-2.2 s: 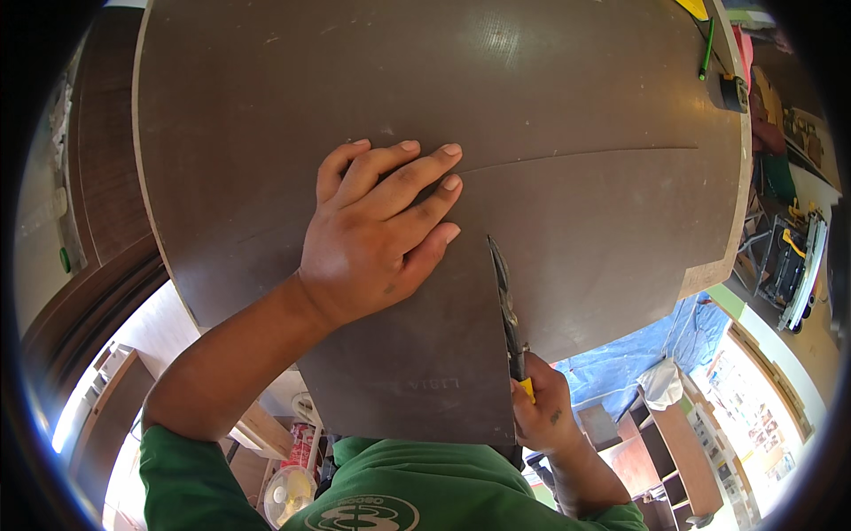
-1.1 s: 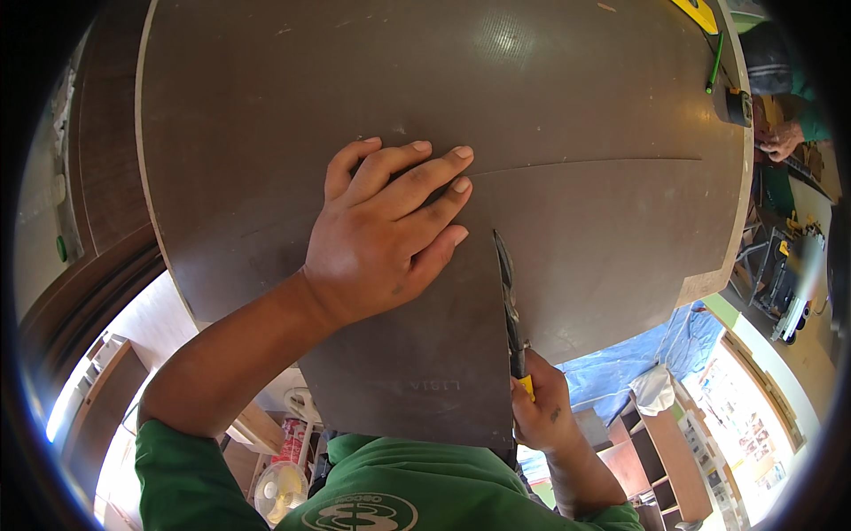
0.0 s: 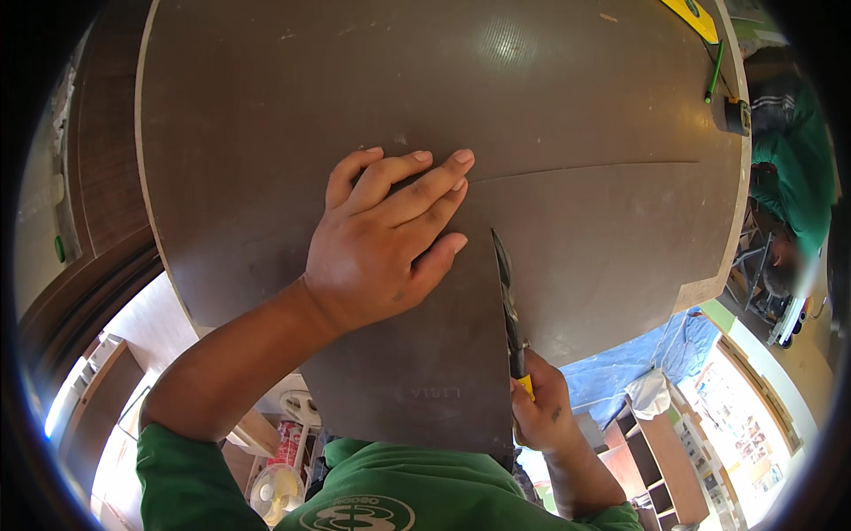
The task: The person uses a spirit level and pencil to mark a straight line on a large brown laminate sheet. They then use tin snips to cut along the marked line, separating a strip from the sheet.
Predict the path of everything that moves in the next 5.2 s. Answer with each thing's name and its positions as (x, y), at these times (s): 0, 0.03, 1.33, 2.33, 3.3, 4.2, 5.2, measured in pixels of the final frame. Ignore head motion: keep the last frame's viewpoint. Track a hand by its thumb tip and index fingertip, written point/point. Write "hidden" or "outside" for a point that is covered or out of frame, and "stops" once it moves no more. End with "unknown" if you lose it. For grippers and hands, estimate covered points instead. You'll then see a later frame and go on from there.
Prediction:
yellow-handled tin snips: (515, 329) (515, 329) (519, 311) (521, 304) (519, 299) stops
brown laminate sheet piece: (407, 342) (407, 342) (411, 331) hidden hidden (412, 324) (415, 324)
right hand: (499, 380)/(499, 373) (499, 379)/(500, 374) (503, 362)/(506, 359) (508, 356)/(508, 359) (521, 341)/(507, 358) (525, 340)/(512, 361) (525, 334)/(517, 359)

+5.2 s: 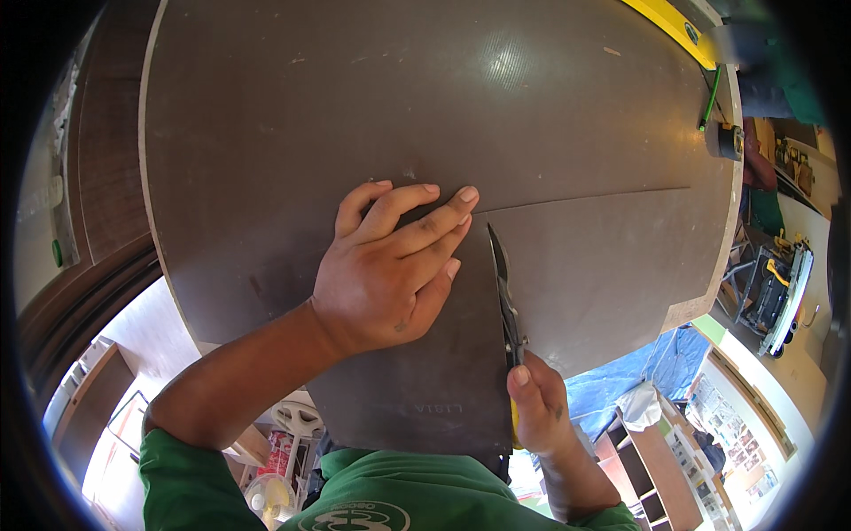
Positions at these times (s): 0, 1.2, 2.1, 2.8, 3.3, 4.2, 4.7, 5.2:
yellow-handled tin snips: (511, 327) (512, 322) (539, 315) (601, 355) (331, 234) (325, 267) stops
brown laminate sheet piece: (410, 356) (411, 354) (402, 342) (323, 292) stops
left hand: (443, 264)/(455, 228) (446, 264)/(458, 228) (441, 255)/(452, 219) (394, 321)/(365, 336) outside unknown
right hand: (513, 366)/(505, 388) (512, 361)/(510, 384) (542, 358)/(519, 363) (575, 402)/(586, 367) (334, 296)/(369, 181) (490, 437)/(494, 438) (408, 446)/(407, 445) (426, 442)/(432, 434)

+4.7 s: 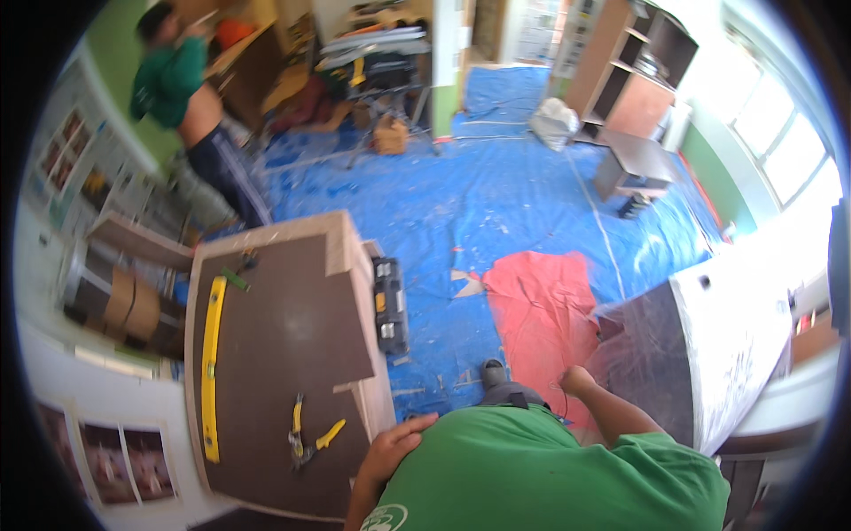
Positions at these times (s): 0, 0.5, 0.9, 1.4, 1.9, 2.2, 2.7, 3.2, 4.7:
left hand: (410, 434)/(420, 420) (417, 421)/(420, 422) (449, 418)/(445, 423) (442, 379)/(436, 385) (443, 330)/(436, 333) (456, 320)/(449, 322) (469, 317)/(465, 320) (430, 276)/(423, 283) (523, 39)/(515, 41)
right hand: (552, 387)/(561, 385) (553, 369)/(555, 362) (602, 390)/(601, 390) (591, 409)/(591, 419) (591, 348)/(590, 353) (575, 362)/(578, 369) (579, 356)/(581, 366) (574, 331)/(577, 342) (579, 179)/(583, 188)

